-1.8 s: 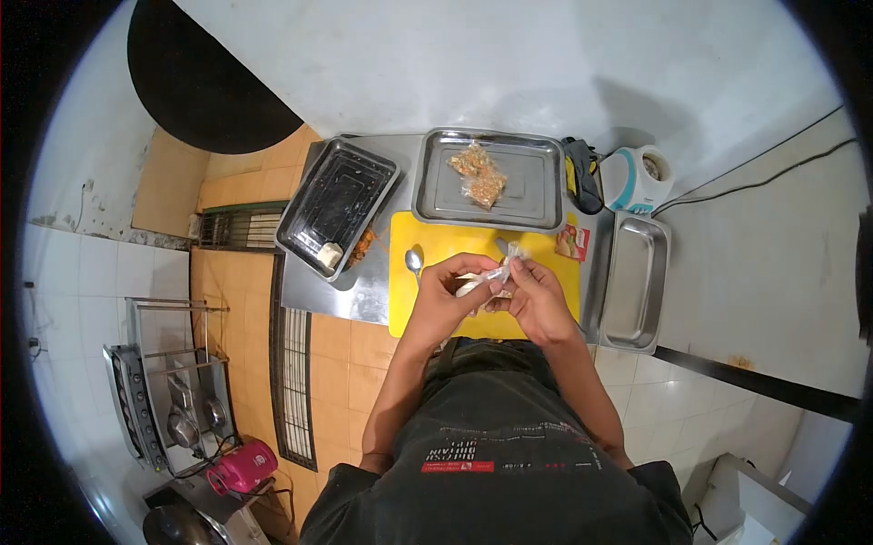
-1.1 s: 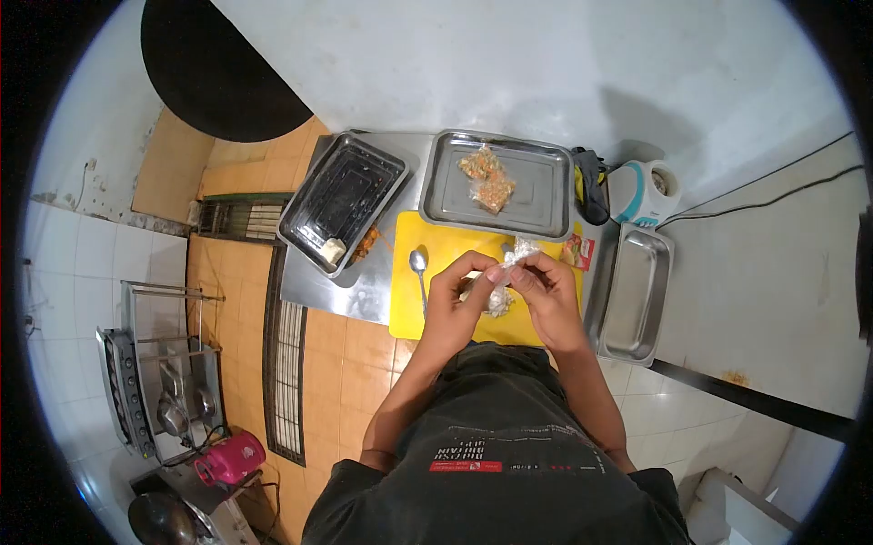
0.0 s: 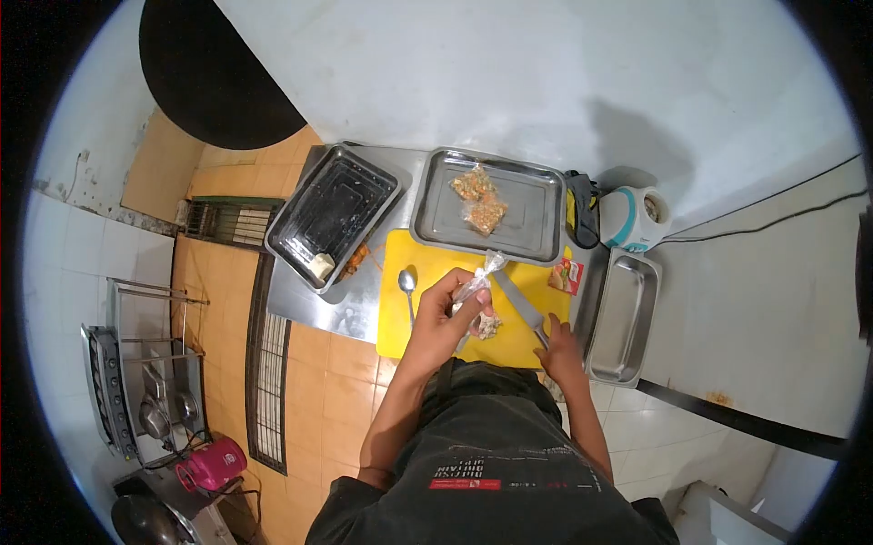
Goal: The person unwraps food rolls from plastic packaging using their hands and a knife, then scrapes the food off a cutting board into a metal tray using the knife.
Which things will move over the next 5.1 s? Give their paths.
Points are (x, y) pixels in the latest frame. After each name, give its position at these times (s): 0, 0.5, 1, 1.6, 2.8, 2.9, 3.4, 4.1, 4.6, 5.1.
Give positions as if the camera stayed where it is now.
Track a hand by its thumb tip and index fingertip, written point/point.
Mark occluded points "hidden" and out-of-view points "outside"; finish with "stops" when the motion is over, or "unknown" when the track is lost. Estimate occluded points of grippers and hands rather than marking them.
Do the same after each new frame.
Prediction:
large steel kitchen knife: (527, 311) (534, 317) (522, 328) (520, 323) (520, 316) (519, 319) (531, 327) (569, 319) (540, 324) (534, 319)
clear plastic sleeve: (473, 285) (465, 279) (467, 283) (466, 277) (486, 255) (490, 253) (479, 281) (457, 272) (471, 280) (469, 281)
rolled white pastry wrapper: (467, 293) (460, 284) (460, 289) (460, 289) hidden hidden (474, 286) (450, 280) (463, 287) (461, 288)
left hand: (488, 291)/(484, 298) (468, 287)/(468, 287) (472, 284)/(473, 283) (471, 277)/(473, 259) (488, 276)/(488, 270) (494, 274)/(493, 269) (501, 273)/(493, 272) (473, 259)/(471, 252) (491, 271)/(495, 262) (488, 271)/(491, 259)
right hand: (539, 349)/(552, 317) (548, 361)/(551, 338) (546, 360)/(545, 338) (543, 360)/(545, 337) (537, 360)/(536, 339) (536, 363)/(527, 344) (548, 361)/(531, 349) (575, 353)/(557, 360) (558, 364)/(549, 367) (555, 361)/(549, 358)

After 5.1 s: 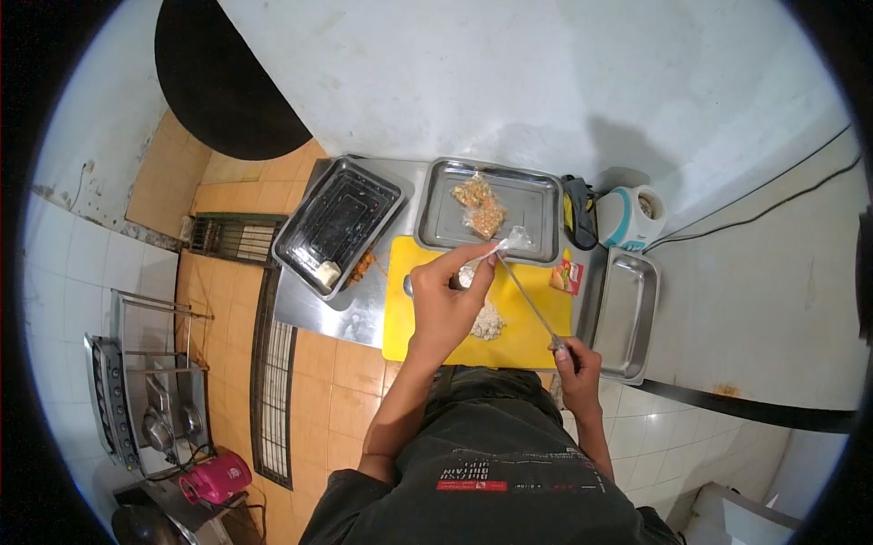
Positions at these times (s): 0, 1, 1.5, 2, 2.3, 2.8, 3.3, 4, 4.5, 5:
large steel kitchen knife: (536, 311) (525, 303) (525, 317) (535, 308) (544, 293) (541, 295) (620, 299) (521, 253) (543, 233) (537, 255)
clear plastic sleeve: (472, 270) (475, 267) (500, 264) (503, 261) (494, 252) (509, 228) (479, 310) (496, 275) (484, 296) (479, 342)
rolled white pastry wrapper: (465, 277) (471, 273) (498, 269) (502, 265) (490, 261) hidden hidden hidden (476, 302) (478, 351)
left hand: (489, 259)/(492, 248) (490, 253)/(484, 250) (510, 257)/(507, 245) (519, 252)/(515, 242) (504, 239)/(503, 228) (504, 243)/(493, 253) (472, 326)/(464, 340) (492, 278)/(494, 299) (497, 290)/(496, 288) (498, 298)/(505, 298)
right hand: (559, 351)/(553, 350) (545, 344)/(541, 339) (541, 345)/(519, 350) (545, 339)/(528, 342) (557, 333)/(556, 326) (545, 333)/(554, 327) (609, 313)/(609, 313) (519, 295)/(516, 317) (514, 288)/(507, 285) (516, 290)/(506, 290)

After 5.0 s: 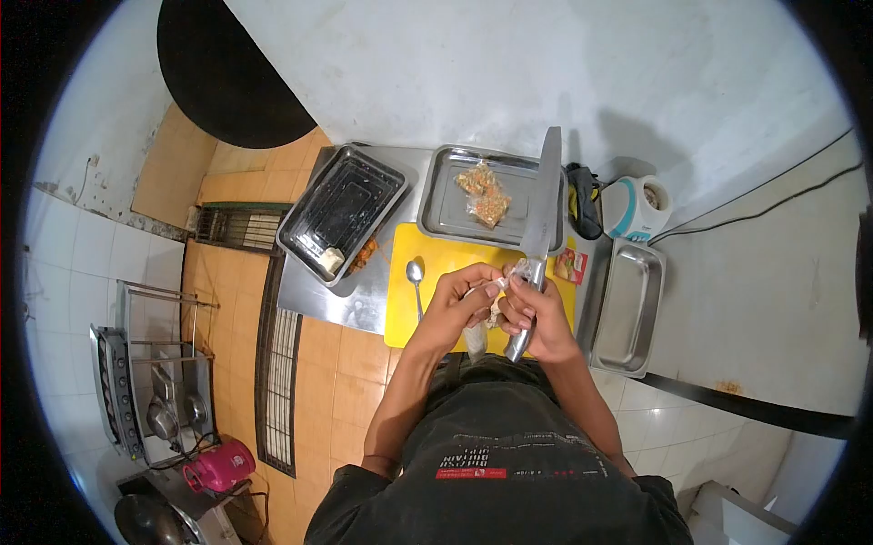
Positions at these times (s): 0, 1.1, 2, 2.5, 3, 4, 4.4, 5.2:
large steel kitchen knife: (537, 241) (518, 228) (512, 237) (499, 237) (531, 253) (582, 249) (632, 251) (529, 275)
clear plastic sleeve: (477, 328) (460, 340) (448, 341) (461, 314) (478, 326) (473, 353) (419, 341) (448, 335)
rolled white pastry wrapper: (476, 337) (459, 347) (445, 348) (457, 315) (461, 328) (470, 355) (422, 344) (448, 335)
left hand: (497, 284)/(504, 284) (475, 303)/(488, 302) (474, 304)/(472, 316) (485, 310)/(478, 316) (495, 311)/(491, 329) (495, 353)/(498, 355) (391, 284)/(401, 298) (450, 292)/(454, 293)
right hand: (515, 276)/(506, 276) (499, 291)/(495, 293) (503, 296)/(492, 301) (486, 315)/(486, 310) (519, 304)/(506, 320) (565, 269)/(553, 277) (613, 265)/(610, 266) (539, 302)/(551, 298)

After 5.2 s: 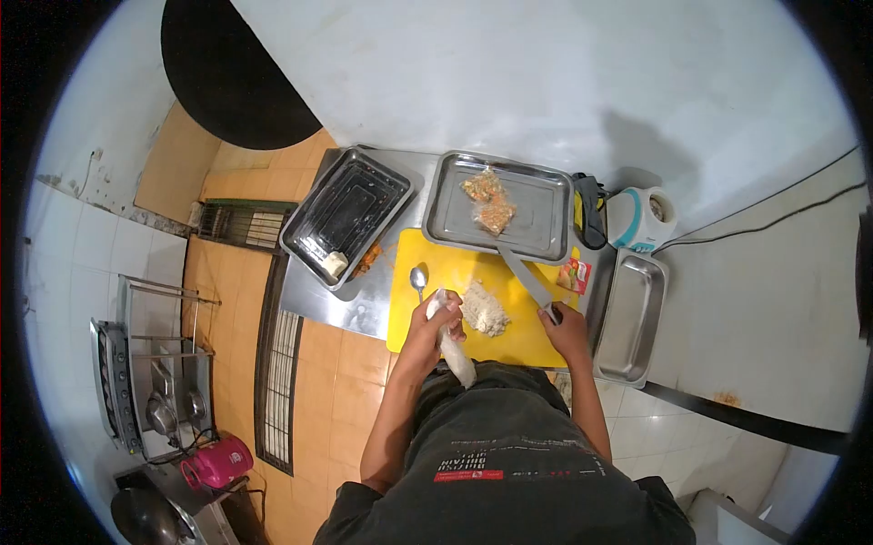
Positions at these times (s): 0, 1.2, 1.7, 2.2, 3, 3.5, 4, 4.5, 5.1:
large steel kitchen knife: (533, 287) (559, 319) stops
clear plastic sleeve: (452, 346) (474, 280) (490, 274) (470, 292) (465, 356) (455, 282) (449, 262) (443, 271) (443, 271)
rolled white pastry wrapper: (452, 346) (471, 274) (485, 263) (433, 255) (520, 272) (553, 274) (531, 278) (517, 273) (510, 290)
left hand: (455, 304)/(458, 304) (478, 266)/(469, 229) (496, 273)/(500, 266) (427, 253)/(448, 237) (499, 313)/(500, 309) (467, 287)/(453, 277) (451, 260)/(432, 235) (500, 294)/(491, 281) (485, 281)/(484, 281)
right hand: (542, 312)/(554, 308) (470, 324)/(462, 314) (476, 307)/(475, 273) (473, 301)/(470, 300) (550, 247)/(529, 247) (588, 265)/(574, 257) (551, 268)/(552, 259) (526, 268)/(525, 256) (527, 270)/(526, 258)

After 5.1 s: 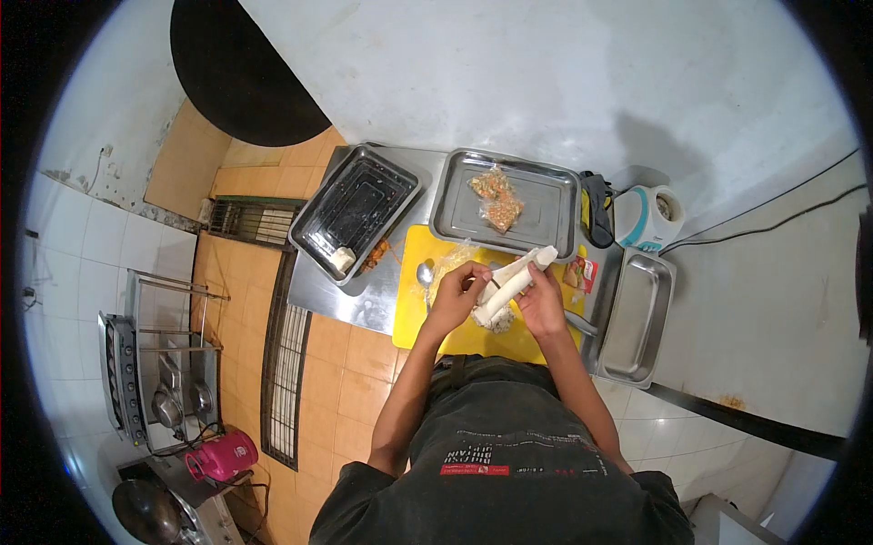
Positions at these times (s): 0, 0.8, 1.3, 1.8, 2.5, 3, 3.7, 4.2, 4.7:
rolled white pastry wrapper: (514, 286) (513, 291) (506, 296) (497, 284) (509, 285) (512, 286) (512, 287) (519, 286) (520, 286)
left hand: (489, 276)/(489, 277) (516, 307)/(509, 279) (505, 299)/(513, 295) (488, 282)/(495, 280) (484, 276)/(494, 280) (484, 275)/(493, 270) (477, 273)/(488, 266) (474, 271)/(486, 264) (469, 270)/(480, 261)
right hand: (531, 266)/(531, 255) (518, 276)/(512, 267) (511, 279)/(511, 273) (502, 279)/(504, 272) (510, 275)/(504, 267) stops

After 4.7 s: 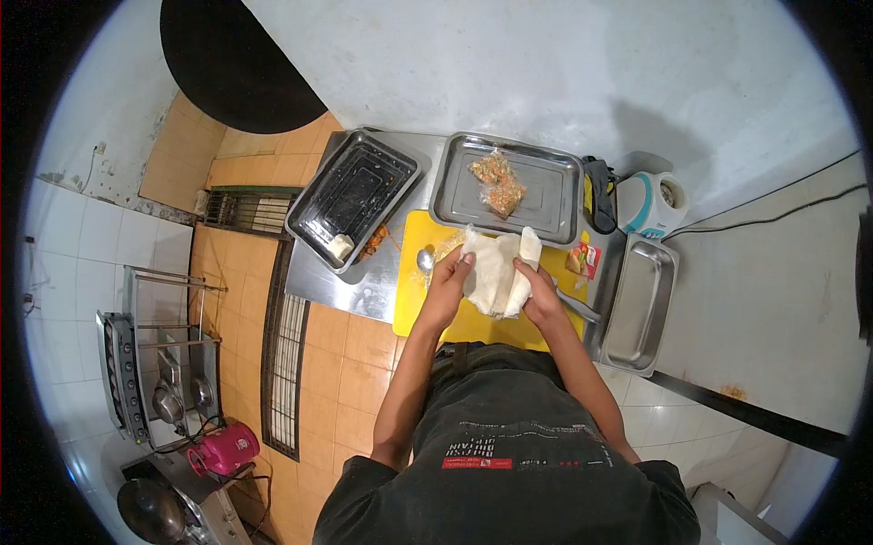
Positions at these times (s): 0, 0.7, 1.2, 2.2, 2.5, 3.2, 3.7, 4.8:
rolled white pastry wrapper: (524, 272) (531, 266) (543, 249) (537, 196) (533, 197) (557, 225) (525, 223) (524, 230)
thin white pastry sheet: (488, 270) (484, 265) (454, 260) (429, 270) (438, 265) (511, 219) (496, 222) (516, 243)
left hand: (472, 256)/(484, 247) (462, 249)/(474, 235) (429, 251)/(440, 237) (403, 263)/(413, 253) (415, 256)/(424, 247) (487, 213)/(495, 207) (482, 211)/(490, 206) (520, 225)/(521, 215)
right hand: (516, 261)/(511, 253) (520, 259)/(514, 255) (548, 234)/(537, 233) (530, 191)/(532, 188) (533, 193)/(530, 188) (562, 222)/(554, 211) (524, 219)/(518, 209) (531, 221)/(517, 218)

